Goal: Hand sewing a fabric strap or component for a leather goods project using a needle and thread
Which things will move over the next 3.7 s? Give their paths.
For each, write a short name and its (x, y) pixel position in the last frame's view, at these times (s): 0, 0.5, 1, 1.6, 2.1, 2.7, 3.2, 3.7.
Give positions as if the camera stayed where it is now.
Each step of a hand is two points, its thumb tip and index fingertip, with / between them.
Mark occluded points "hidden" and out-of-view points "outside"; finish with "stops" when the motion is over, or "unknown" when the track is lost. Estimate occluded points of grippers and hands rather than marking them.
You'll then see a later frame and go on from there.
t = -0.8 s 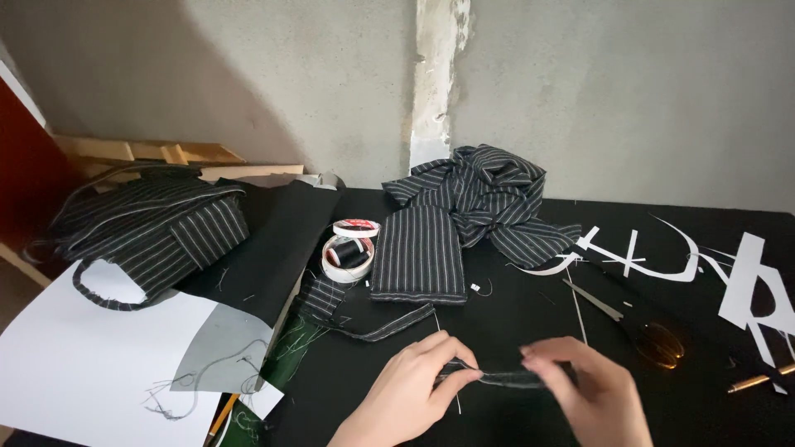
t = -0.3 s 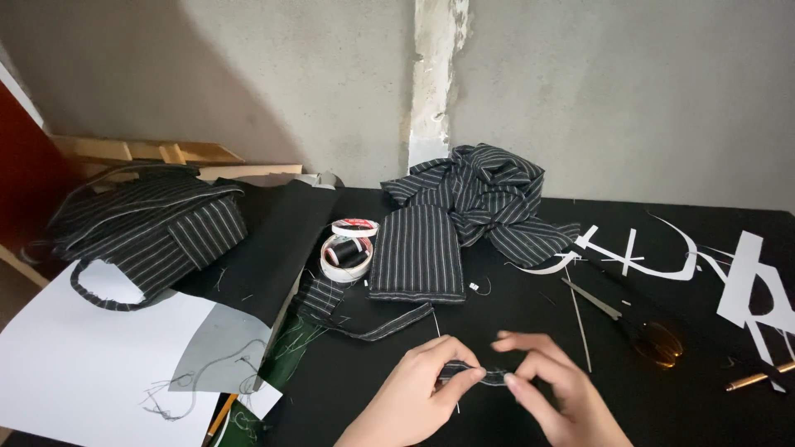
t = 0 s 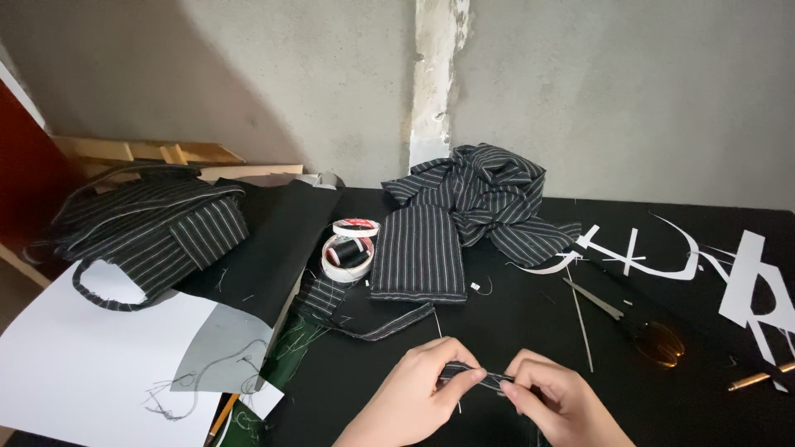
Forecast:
narrow pinstriped fabric strap: (492, 380) (492, 380) (492, 379) (495, 375) (494, 367) (500, 370) (500, 366) (495, 351)
left hand: (481, 375)/(476, 377) (481, 376)/(473, 376) (481, 375)/(474, 371) (488, 376)/(478, 375) (477, 365)/(476, 365) (483, 368)/(483, 369) (477, 360)/(480, 366) (466, 350)/(468, 354)
right hand: (503, 389)/(524, 412) (505, 391)/(525, 417) (505, 387)/(524, 413) (501, 370)/(512, 400) (495, 383)/(495, 384) (511, 337)/(494, 339) (524, 366)/(511, 368) (574, 350)/(564, 375)

